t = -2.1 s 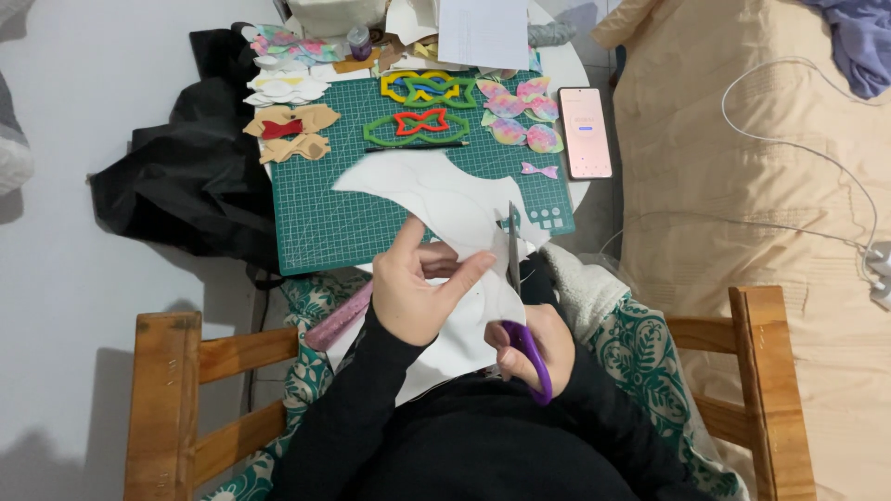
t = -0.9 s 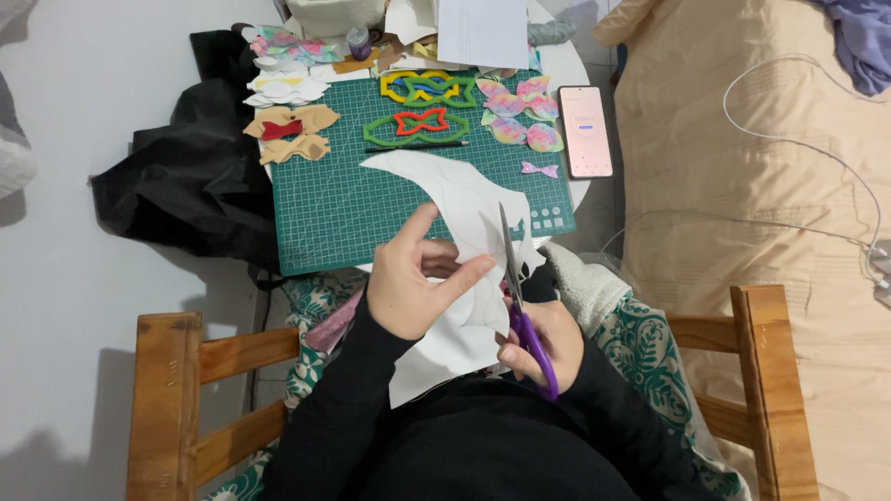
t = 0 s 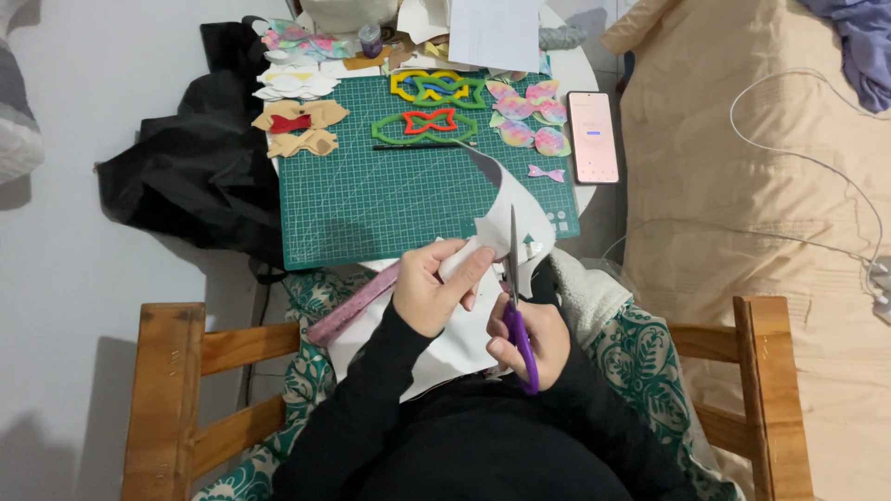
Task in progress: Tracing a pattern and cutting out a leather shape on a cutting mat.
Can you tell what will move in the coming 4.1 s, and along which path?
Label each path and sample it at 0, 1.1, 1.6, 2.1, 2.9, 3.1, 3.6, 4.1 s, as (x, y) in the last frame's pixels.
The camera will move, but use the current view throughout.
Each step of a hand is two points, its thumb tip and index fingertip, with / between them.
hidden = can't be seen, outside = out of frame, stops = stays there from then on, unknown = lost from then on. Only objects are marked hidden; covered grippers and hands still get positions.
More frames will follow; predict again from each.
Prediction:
white leather piece with jagged edges: (511, 223) (515, 255) (512, 258) (512, 259) (514, 261) (517, 260) (516, 255) (515, 252)
left hand: (490, 253)/(489, 269) (484, 266)/(482, 266) (484, 269)/(483, 269) (490, 272)/(488, 272) (502, 275)/(498, 287) (496, 276)/(490, 288) (492, 274)/(488, 286) (508, 344)/(491, 303)
right hand: (480, 345)/(498, 342) (524, 368)/(546, 346) (526, 371)/(544, 346) (524, 369)/(548, 350) (499, 373)/(497, 364) (497, 369)/(494, 360) (485, 365)/(495, 366) (490, 346)/(499, 370)

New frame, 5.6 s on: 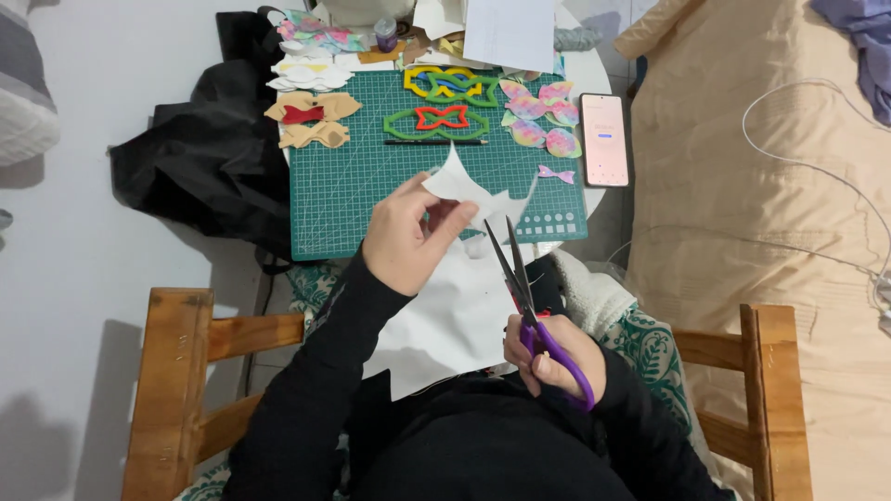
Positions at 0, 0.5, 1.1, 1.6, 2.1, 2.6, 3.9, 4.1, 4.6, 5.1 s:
purple-handled scissors: (525, 299) (516, 275) (516, 274) (527, 274) (524, 275) (522, 274) (521, 274) (522, 274) (519, 275) (514, 272)
white leather piece with jagged edges: (482, 207) (508, 231) (512, 240) (526, 232) (519, 226) (515, 223) (516, 223) (516, 222) (516, 221) (513, 228)
left hand: (473, 206)/(455, 226) (483, 230)/(451, 245) (485, 229)/(453, 240) (507, 235)/(508, 236) (500, 233)/(500, 243) (504, 238)/(505, 246) (495, 243)/(499, 250) (496, 244)/(500, 252) (498, 236)/(496, 231) (501, 240)/(499, 241)
right hand: (533, 363)/(529, 364) (516, 334)/(510, 333) (509, 339)/(516, 344) (511, 332)/(510, 329) (502, 340)/(511, 341) (508, 332)/(509, 326) (507, 337)/(522, 329) (506, 334)/(526, 331) (499, 336)/(517, 332) (488, 334)/(499, 318)

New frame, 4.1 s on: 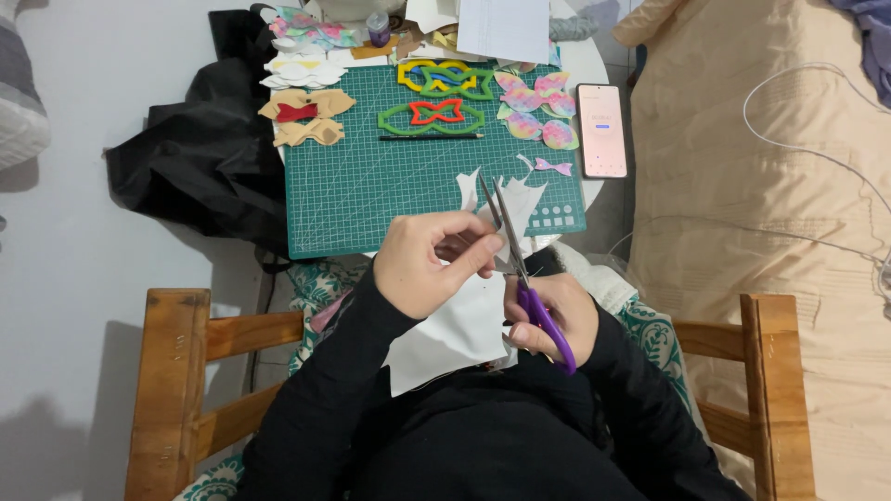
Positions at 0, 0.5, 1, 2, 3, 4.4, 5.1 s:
white leather piece with jagged edges: (514, 217) (514, 217) (511, 224) (518, 236) (526, 248) stops
left hand: (493, 239)/(498, 248) (496, 232)/(493, 227) (498, 236)/(497, 237) (500, 225)/(495, 230) (503, 234)/(499, 240) (495, 234)/(498, 245) (495, 237)/(494, 251)
right hand: (505, 331)/(525, 327) (499, 332)/(517, 328) (487, 331)/(498, 315) (483, 330)/(503, 330) (491, 341)/(487, 326) (491, 331)/(488, 332) (499, 334)/(496, 327)

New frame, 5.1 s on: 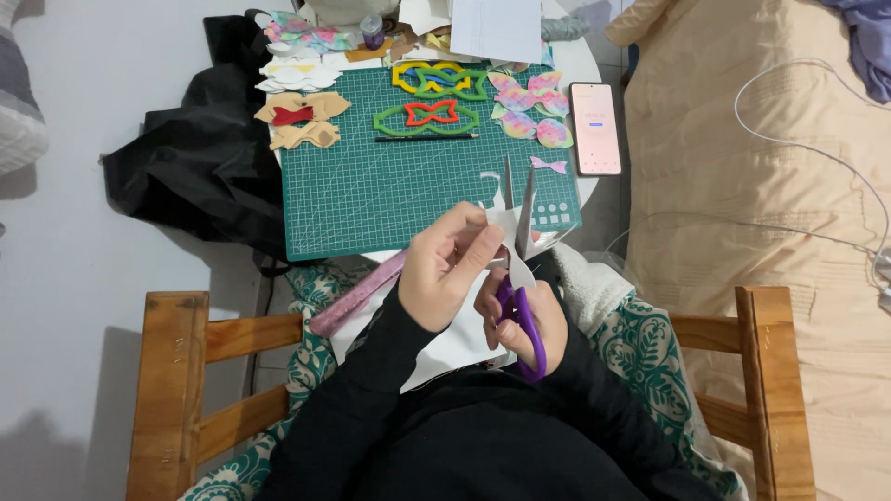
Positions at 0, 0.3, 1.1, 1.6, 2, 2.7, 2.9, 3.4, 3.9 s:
purple-handled scissors: (517, 270) (515, 269) (509, 260) (458, 203) (502, 162) (525, 185) (535, 193) (507, 269) (503, 270)
white leather piece with jagged edges: (526, 244) (524, 243) (507, 242) (446, 200) (436, 187) stops
small white leather bow cutout: hidden hidden (480, 220) (432, 169) (380, 145) (444, 210) (465, 221) (467, 222) (470, 230)
left hand: (490, 233)/(489, 247) (494, 229)/(489, 247) (477, 219)/(473, 233) (426, 168)/(429, 174) (389, 144)/(388, 151) (461, 213)/(443, 186) (483, 240)/(473, 221) (487, 232)/(478, 224) (493, 233)/(480, 236)
right hand: (496, 329)/(492, 323) (495, 327)/(495, 323) (484, 319)/(506, 326) (454, 229)/(466, 258) (478, 196)/(483, 210) (488, 221)/(488, 218) (492, 231)/(493, 228) (488, 326)/(490, 303) (480, 333)/(489, 311)

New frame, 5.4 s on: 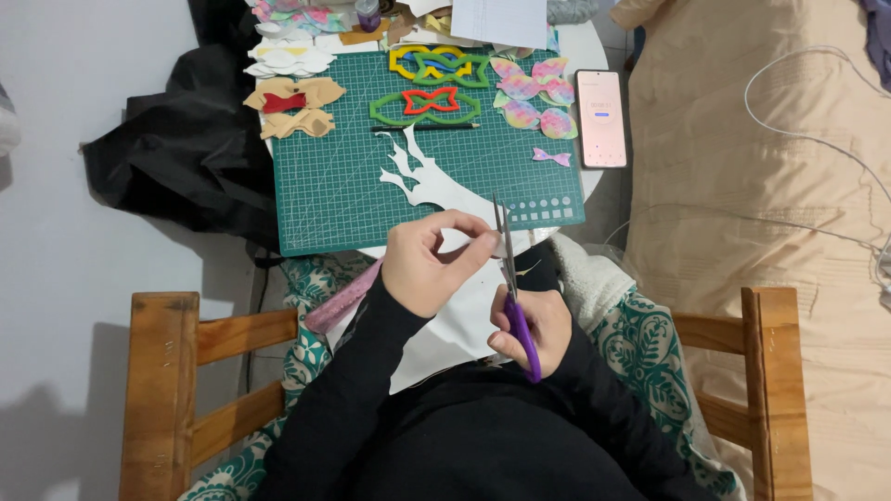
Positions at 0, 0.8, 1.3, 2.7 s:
purple-handled scissors: (510, 278) (511, 285) (511, 291) (551, 130)
small white leather bow cutout: (477, 242) (491, 260) (492, 266) hidden
left hand: (496, 236)/(493, 234) (511, 257)/(506, 258) (504, 259)/(500, 260) (439, 253)/(440, 241)
right hand: (486, 342)/(503, 332) (476, 336)/(483, 327) (476, 343)/(481, 342) (557, 162)/(560, 156)

